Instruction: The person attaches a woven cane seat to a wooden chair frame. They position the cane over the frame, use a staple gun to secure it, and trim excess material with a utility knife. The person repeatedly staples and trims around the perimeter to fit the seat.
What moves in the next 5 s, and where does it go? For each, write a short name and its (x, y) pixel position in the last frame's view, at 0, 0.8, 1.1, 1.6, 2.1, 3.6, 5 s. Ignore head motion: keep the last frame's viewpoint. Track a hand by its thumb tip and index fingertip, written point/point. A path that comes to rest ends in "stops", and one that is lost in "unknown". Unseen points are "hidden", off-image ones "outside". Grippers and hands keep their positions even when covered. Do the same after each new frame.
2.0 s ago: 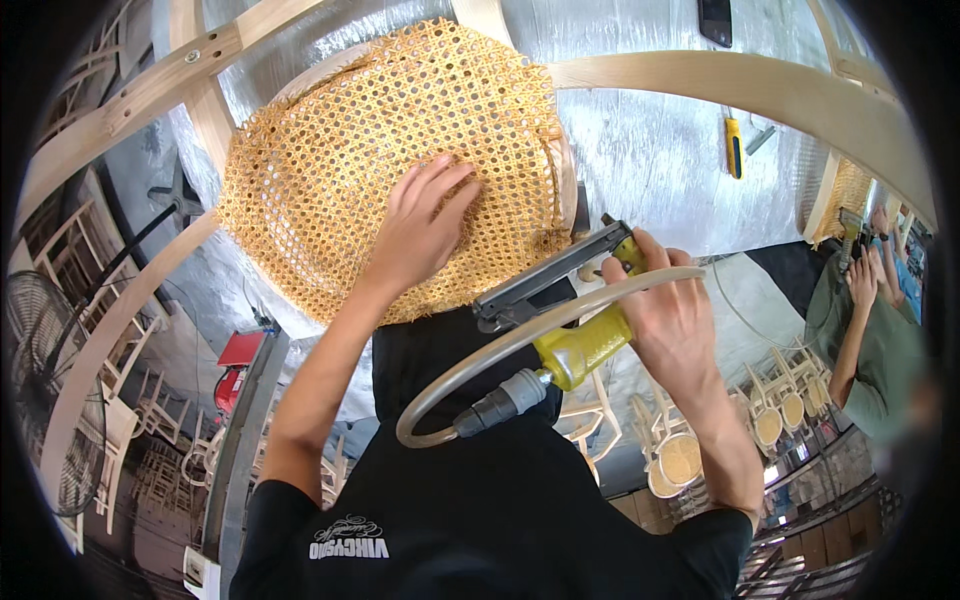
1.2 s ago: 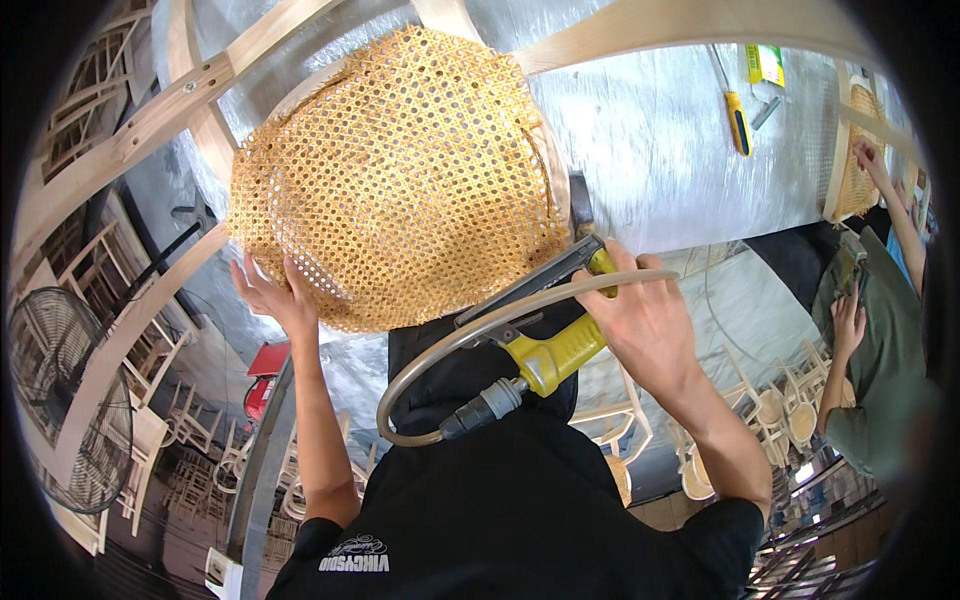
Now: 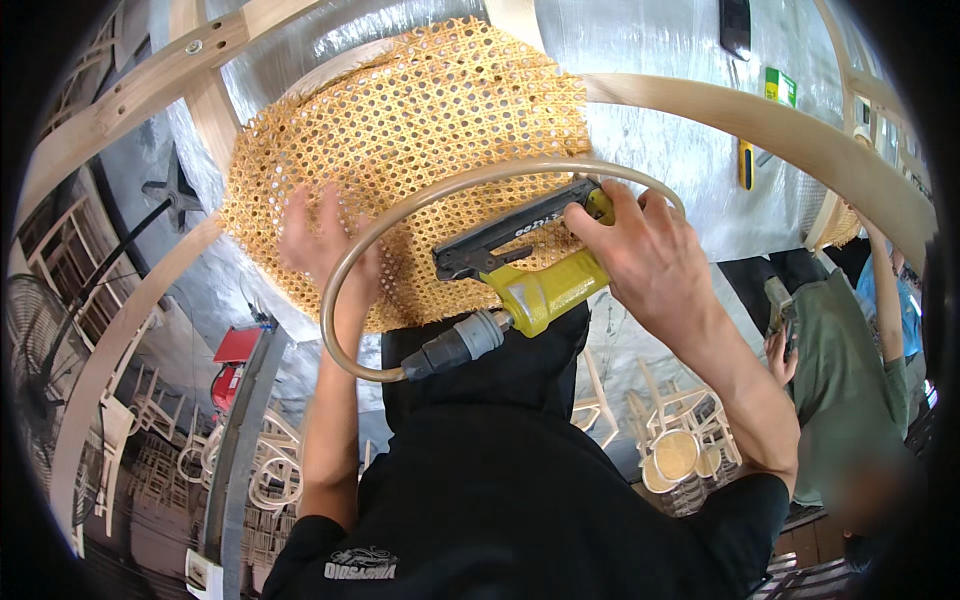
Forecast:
yellow pneumatic staple gun: (540, 262) (536, 253) (533, 255) (527, 244) (525, 237) (682, 179) (657, 201)
left hand: (366, 221)/(335, 187) (484, 246)/(494, 210) (530, 240)/(544, 207) (548, 239)/(562, 201) (546, 230)/(558, 191) (546, 215)/(537, 168) (539, 209)/(537, 163)
right hand: (613, 232)/(598, 219) (609, 228)/(592, 216) (603, 228)/(589, 215) (588, 220)/(582, 206) (589, 218)/(574, 201) (658, 167)/(661, 161) (638, 189)/(616, 206)

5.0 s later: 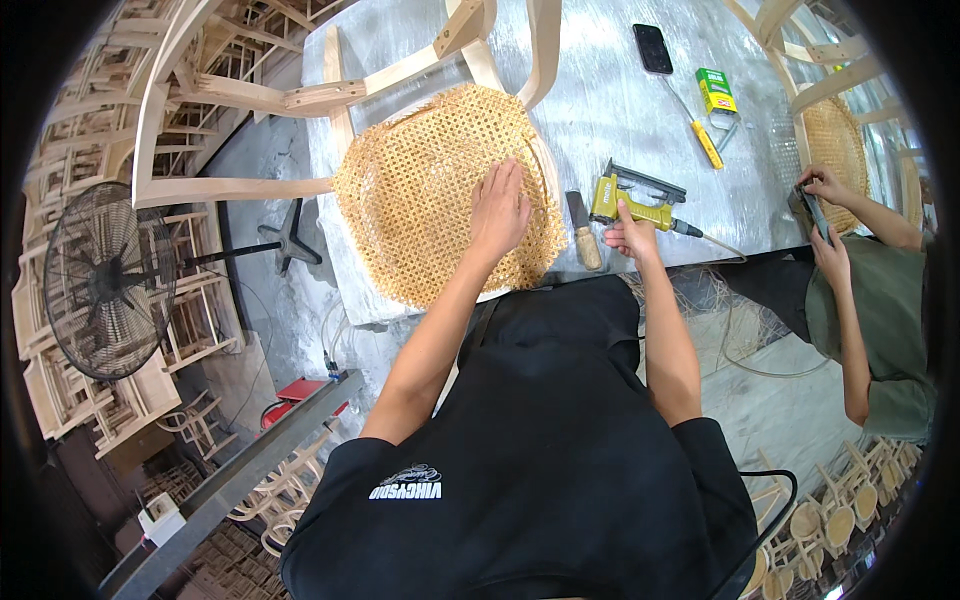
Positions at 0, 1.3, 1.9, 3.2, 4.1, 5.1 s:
left hand: (528, 198)/(519, 163) (523, 199)/(500, 159) (527, 186)/(515, 155) (532, 197)/(516, 172) (382, 248)/(370, 240) (379, 233)/(362, 235)
right hand: (618, 196)/(613, 224) (589, 210)/(591, 229) (603, 236)/(604, 251) (622, 231)/(626, 241) (479, 193)/(487, 165) (607, 256)/(616, 239)

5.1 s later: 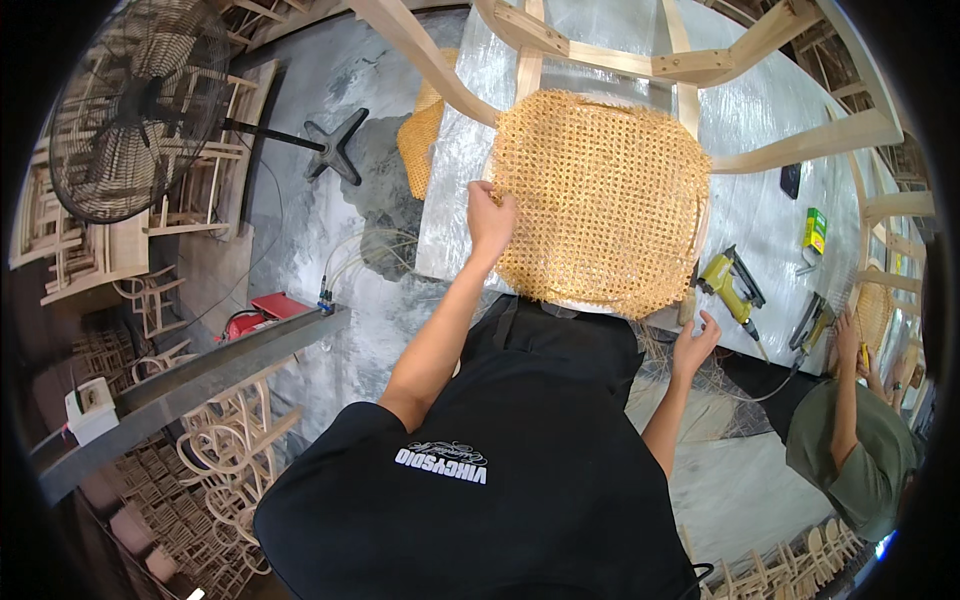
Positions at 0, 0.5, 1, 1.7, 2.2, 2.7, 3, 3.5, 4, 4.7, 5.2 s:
wooden-handled flat chisel: (690, 297) (690, 297) (690, 297) (690, 297) (690, 297) hidden hidden hidden (694, 285) (628, 274) (536, 213)
left hand: (509, 194)/(483, 185) (507, 184)/(486, 183) (500, 178)/(474, 174) (495, 179)/(479, 186) (492, 181)/(488, 188) (500, 178)/(496, 185) (492, 179)/(489, 187) (499, 179)/(492, 187) (497, 183)/(489, 191) (491, 192)/(489, 200) (487, 197)/(481, 206)
right hand: (690, 318)/(703, 308) (688, 304)/(699, 295) (676, 298)/(691, 289) (674, 295)/(689, 285) (684, 286)/(702, 283) (695, 217)/(712, 224) (679, 213)/(696, 222) (688, 218)/(701, 227) (685, 286)/(708, 278) (625, 294)/(639, 266) (546, 230)/(547, 207)

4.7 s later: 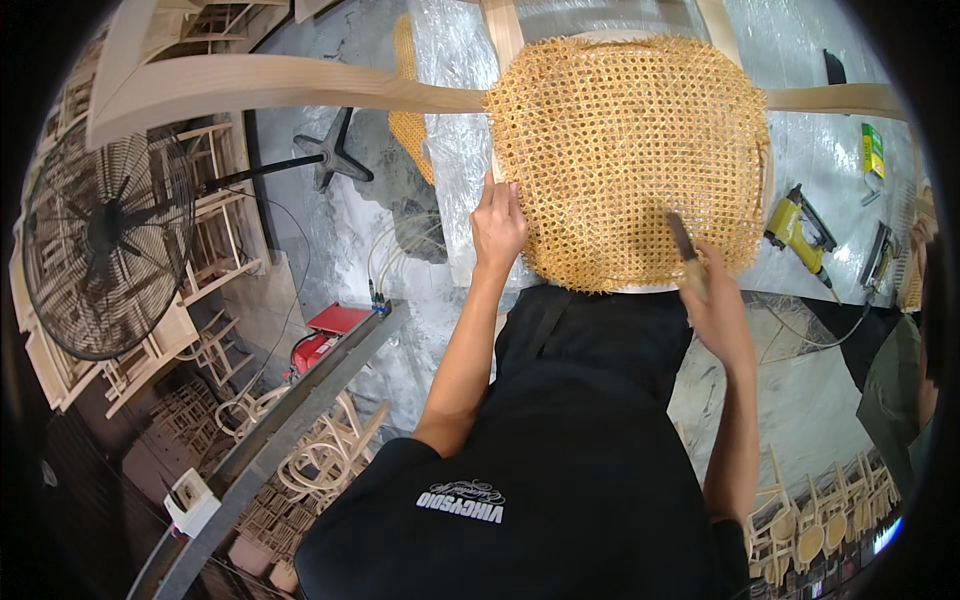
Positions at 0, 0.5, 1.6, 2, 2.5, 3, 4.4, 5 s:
wooden-handled flat chisel: (689, 255) (567, 200) (553, 191) (551, 194) (529, 194) (514, 185) (551, 176) (540, 184)
left hand: (509, 184)/(509, 194) (505, 191)/(502, 204) (502, 185)/(504, 189) (490, 147)/(540, 141) (492, 145)/(538, 139) (493, 145)/(537, 138) (493, 133)/(537, 135) (494, 134)/(538, 135)
right hand: (688, 279)/(699, 240) (584, 219)/(579, 190) (568, 199)/(576, 190) (577, 205)/(579, 200) (555, 210)/(555, 205) (546, 208)/(544, 208) (568, 192)/(577, 180) (565, 200)/(566, 188)

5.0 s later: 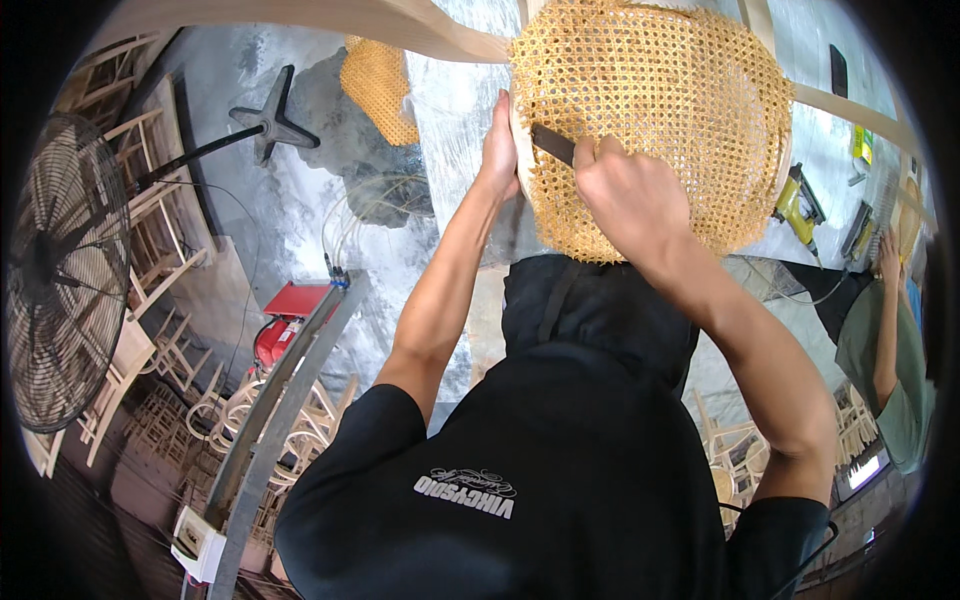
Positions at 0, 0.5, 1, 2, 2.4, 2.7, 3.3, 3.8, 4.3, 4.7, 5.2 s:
wooden-handled flat chisel: (573, 153) (542, 135) (587, 142) (592, 127) (584, 135) (570, 128) (539, 117) (548, 101) (605, 188) (598, 174) (596, 180)
left hand: (499, 88)/(546, 91) (500, 91)/(547, 92) (501, 85)/(547, 87) (509, 77)/(542, 79) (507, 77)/(546, 78) (507, 79)/(545, 80) (507, 75)/(550, 80) (505, 63)/(553, 67) (497, 110)/(545, 100) (498, 113)/(546, 104) (502, 116)/(550, 107)
right hand: (602, 173)/(600, 159) (576, 160)/(569, 158) (601, 159)/(612, 145) (609, 146)/(621, 133) (610, 154)/(612, 146) (593, 148)/(588, 151) (569, 127)/(560, 123) (565, 106)/(579, 101) (617, 208)/(624, 186) (612, 194)/(618, 172) (604, 195)/(618, 179)

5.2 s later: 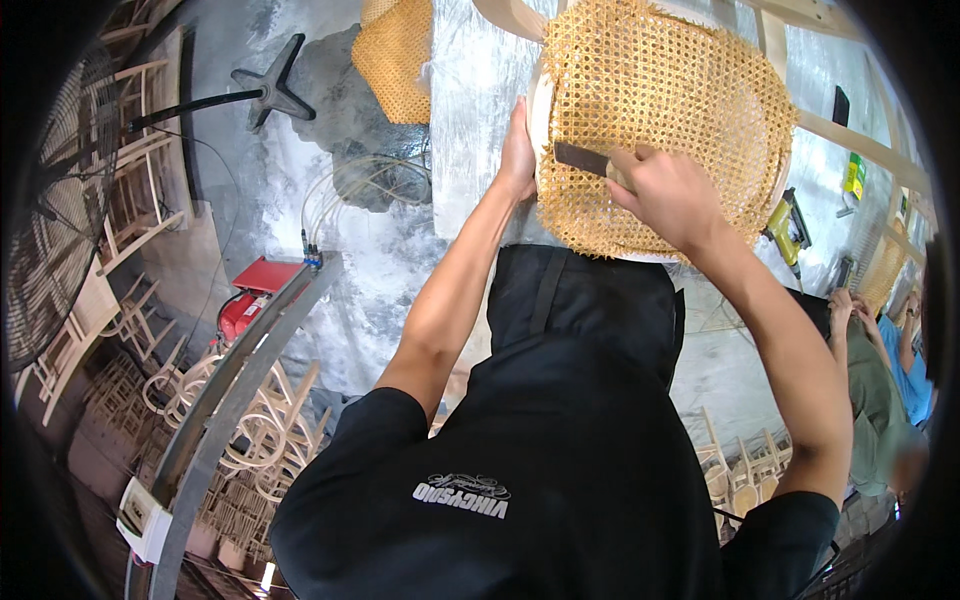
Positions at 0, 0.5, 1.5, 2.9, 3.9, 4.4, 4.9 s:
wooden-handled flat chisel: (606, 167) (595, 160) (555, 150) (702, 253) (741, 292) (743, 305) (746, 298)
left hand: (518, 95)/(565, 97) (520, 94)/(566, 95) (516, 93)/(557, 95) (564, 120)/(547, 110) (730, 198)/(746, 162) (745, 197)/(757, 159) (739, 197)/(748, 156)
right hand: (612, 182)/(627, 169) (606, 171)/(618, 168) (584, 175)/(576, 169) (701, 267)/(712, 250) (738, 300)/(743, 290) (741, 311)/(744, 304) (746, 304)/(748, 296)

